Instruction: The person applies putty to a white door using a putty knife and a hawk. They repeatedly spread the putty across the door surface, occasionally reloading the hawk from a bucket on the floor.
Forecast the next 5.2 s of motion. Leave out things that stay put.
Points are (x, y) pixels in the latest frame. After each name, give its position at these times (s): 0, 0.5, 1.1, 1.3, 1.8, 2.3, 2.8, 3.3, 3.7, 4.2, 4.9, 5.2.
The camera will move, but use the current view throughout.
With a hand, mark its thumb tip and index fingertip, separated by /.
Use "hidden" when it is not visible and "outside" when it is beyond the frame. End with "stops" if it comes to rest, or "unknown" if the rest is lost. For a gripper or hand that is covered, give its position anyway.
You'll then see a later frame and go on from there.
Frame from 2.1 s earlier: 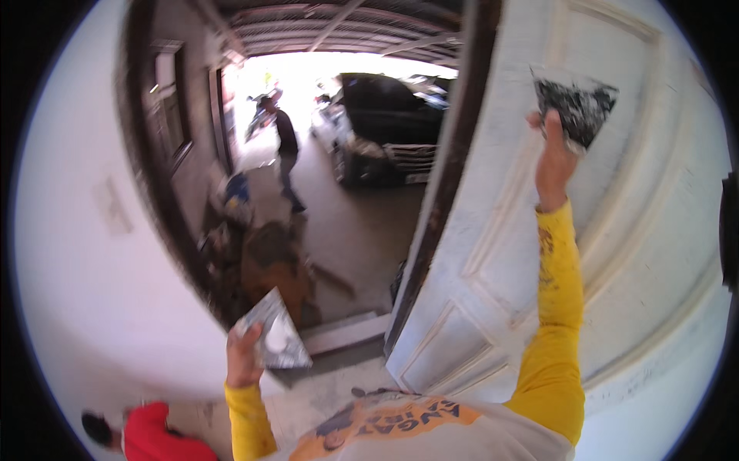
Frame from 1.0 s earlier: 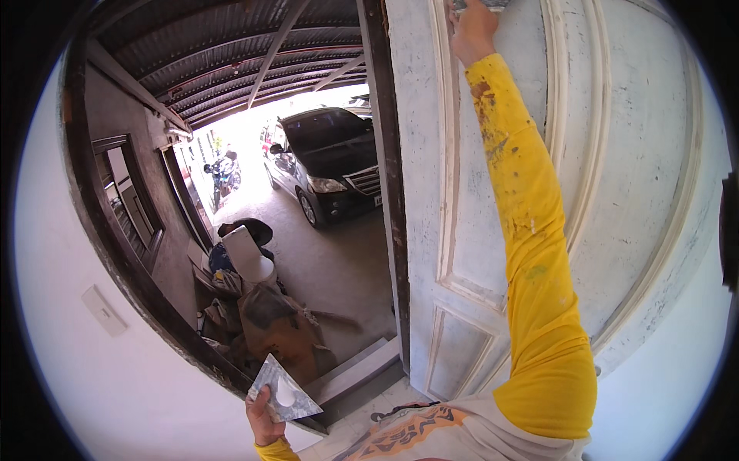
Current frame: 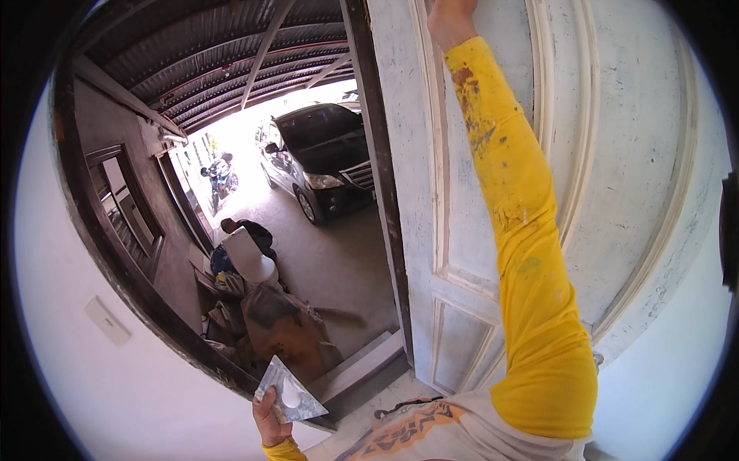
silver metal scraper blade with putty blob: (289, 393) (286, 395) (286, 395) (286, 393) (291, 389) (274, 355) (261, 392) (285, 392) (310, 394) (325, 379) (276, 366) (278, 371)
dark stained metal putty scraper: hidden hidden outside outside (403, 143) (319, 364) (360, 374) (364, 397) (368, 407) (363, 402) (446, 72) (449, 14)
left hand: (272, 390)/(273, 376) (270, 393)/(271, 379) (270, 393)/(274, 377) (271, 392)/(273, 376) (274, 385)/(276, 371) (259, 354)/(265, 338) (243, 393)/(247, 379) (273, 401)/(275, 390) (318, 404)/(304, 387) (332, 400)/(322, 382) (277, 374)/(278, 358) (277, 377)/(278, 361)
right hand: outside outside outside outside outside (327, 358)/(297, 353) (368, 382)/(353, 375) (373, 397)/(365, 395) (379, 403)/(364, 400) (364, 405)/(357, 379) (458, 64)/(456, 56) (440, 2)/(446, 5)

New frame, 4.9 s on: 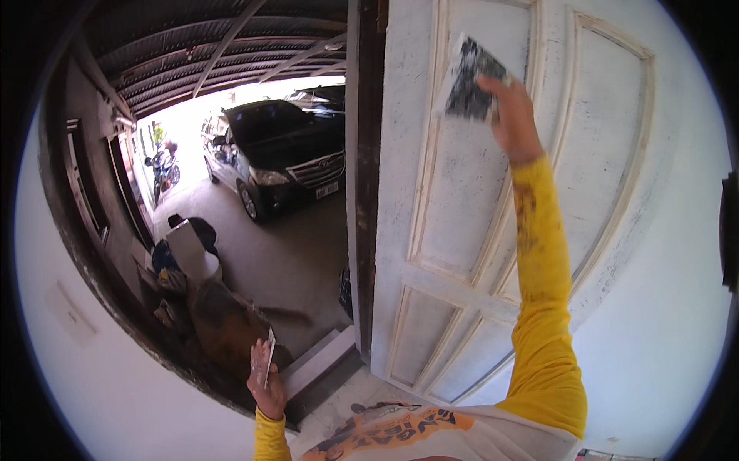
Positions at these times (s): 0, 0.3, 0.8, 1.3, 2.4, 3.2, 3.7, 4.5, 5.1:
silver metal scraper blade with putty blob: (269, 355) (270, 360) (268, 366) (281, 358) (302, 349) (272, 372) (274, 366) (279, 367) (279, 375)
dark stained metal putty scraper: (471, 83) (464, 32) (455, 26) (466, 31) (499, 29) (461, 28) (466, 32) (476, 17) (466, 46)
left hand: (271, 364)/(272, 345) (270, 368)/(270, 350) (269, 377)/(267, 360) (281, 370)/(278, 354) (301, 364)/(299, 348) (273, 387)/(272, 377) (274, 382)/(273, 371) (278, 382)/(276, 370) (280, 389)/(281, 382)
right hand: (485, 80)/(481, 72) (462, 21)/(463, 24) (446, 10)/(446, 12) (465, 17)/(464, 18) (482, 13)/(487, 9) (457, 7)/(461, 10) (466, 19)/(463, 20) (497, 7)/(492, 8) (465, 31)/(463, 34)

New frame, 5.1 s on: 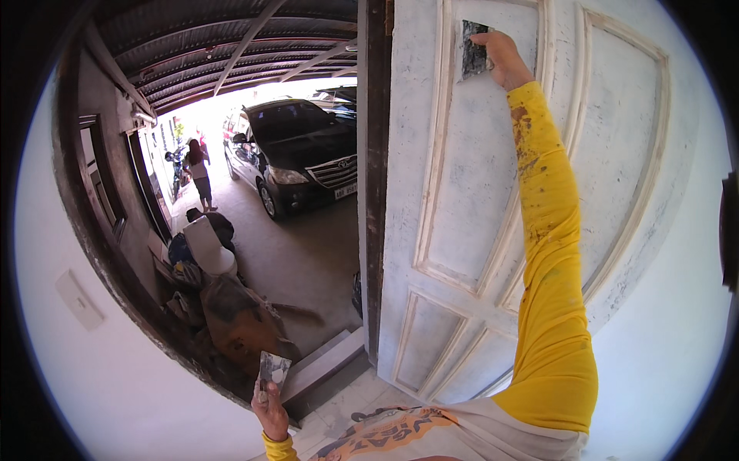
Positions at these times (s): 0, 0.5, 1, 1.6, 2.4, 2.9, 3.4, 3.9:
silver metal scraper blade with putty blob: (273, 371) (281, 367) (285, 365) (293, 365) (282, 367) (289, 358) stops
dark stained metal putty scraper: (475, 50) (472, 69) (455, 41) (467, 46) (456, 67) (471, 55) (473, 51) (477, 36)
left hand: (272, 385)/(275, 378) (277, 381)/(283, 382) (280, 377)/(283, 373) (281, 372)/(278, 361) (272, 376)/(272, 367) (279, 366)/(277, 356) (274, 370)/(273, 359) (274, 373)/(272, 361)
right hand: (473, 35)/(471, 38) (466, 59)/(464, 57) (446, 51)/(449, 52) (460, 37)/(462, 40) (449, 66)/(449, 62) (467, 43)/(465, 45) (466, 36)/(468, 39) (472, 22)/(472, 21)

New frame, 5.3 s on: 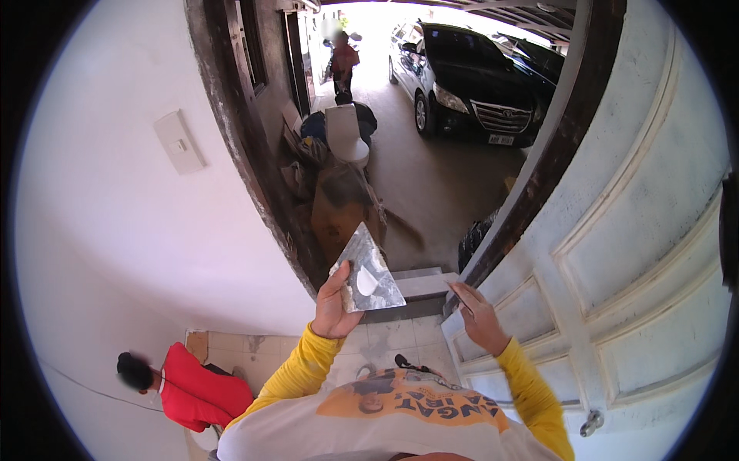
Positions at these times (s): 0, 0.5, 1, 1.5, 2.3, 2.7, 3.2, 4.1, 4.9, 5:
silver metal scraper blade with putty blob: (366, 274) (420, 268) (434, 252) (423, 231) (404, 222) (409, 230) (437, 238) (416, 250) (424, 250) (427, 250)
dark stained metal putty scraper: (461, 295) (479, 315) (497, 308) (492, 293) (468, 279) (453, 272) (489, 263) (680, 115) (690, 122) (687, 108)
left hand: (354, 280)/(366, 256) (407, 282)/(418, 265) (424, 270)/(431, 253) (415, 253)/(418, 232) (403, 249)/(403, 230) (412, 251)/(412, 227) (425, 273)/(440, 241) (409, 269)/(413, 264) (411, 271)/(416, 256) (415, 270)/(420, 254)
right hand: (461, 311)/(454, 288) (483, 329)/(483, 317) (504, 319)/(505, 307) (502, 302)/(501, 290) (478, 285)/(475, 270) (468, 284)/(465, 256) (500, 272)/(496, 252) (677, 107)/(675, 103) (692, 111)/(687, 101) (689, 98)/(684, 91)

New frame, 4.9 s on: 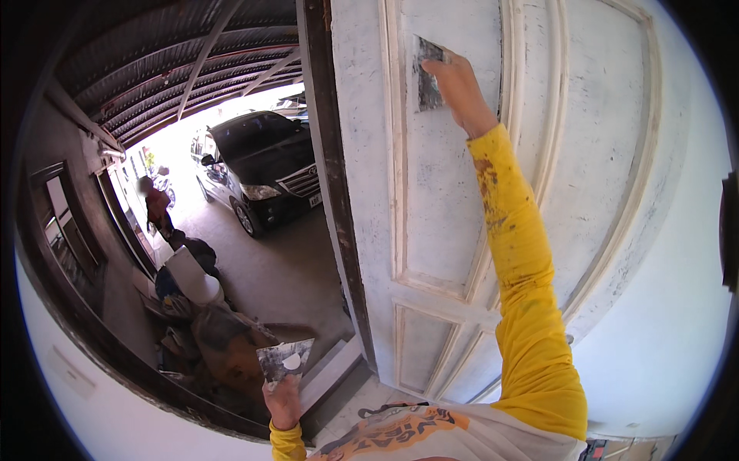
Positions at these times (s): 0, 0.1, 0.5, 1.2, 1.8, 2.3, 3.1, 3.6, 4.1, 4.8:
silver metal scraper blade with putty blob: (284, 361) (285, 360) (285, 365) (282, 368) (280, 370) (294, 364) (291, 371) (297, 363) (288, 371) (304, 363)
dark stained metal putty scraper: (431, 74) (422, 65) (427, 79) (432, 77) (417, 98) (430, 98) (414, 86) (415, 97) (393, 104) (422, 124)
left hand: (288, 383)/(282, 369) (289, 381)/(283, 367) (289, 385)/(282, 371) (286, 389)/(280, 377) (283, 390)/(277, 377) (285, 381)/(290, 377) (280, 392)/(284, 392) (291, 384)/(294, 376) (282, 392)/(285, 379) (283, 375)/(295, 359)
right hand: (426, 63)/(420, 58) (417, 54)/(413, 51) (419, 68)/(415, 67) (426, 78)/(420, 73) (414, 89)/(412, 82) (427, 97)/(420, 96) (402, 106)/(409, 84) (413, 98)/(410, 85) (393, 124)/(402, 97) (416, 125)/(416, 107)

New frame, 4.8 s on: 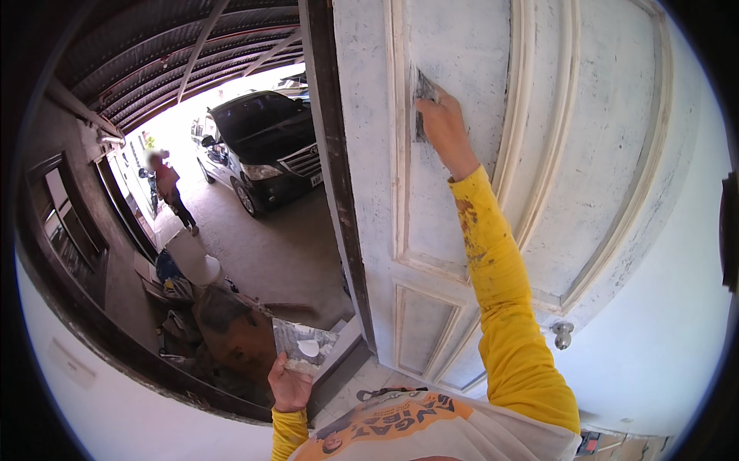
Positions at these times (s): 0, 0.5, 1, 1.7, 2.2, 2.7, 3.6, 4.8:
silver metal scraper blade with putty blob: (303, 345) (308, 343) (303, 345) (318, 332) (262, 289) (281, 309) (283, 337) (305, 333)
dark stained metal putty scraper: (425, 101) (424, 97) (401, 77) (425, 89) (322, 327) (309, 332) (414, 166) (405, 159)
left hand: (282, 357)/(294, 341) (286, 351)/(300, 336) (281, 352)/(294, 338) (290, 339)/(306, 326) (273, 320)/(265, 301) (279, 329)/(272, 309) (281, 360)/(276, 342) (299, 357)/(301, 341)
right hand: (419, 102)/(419, 84) (419, 100)/(414, 89) (385, 89)/(407, 76) (417, 89)/(416, 76) (345, 333)/(337, 306) (324, 322)/(314, 308) (420, 168)/(420, 148) (400, 185)/(407, 157)

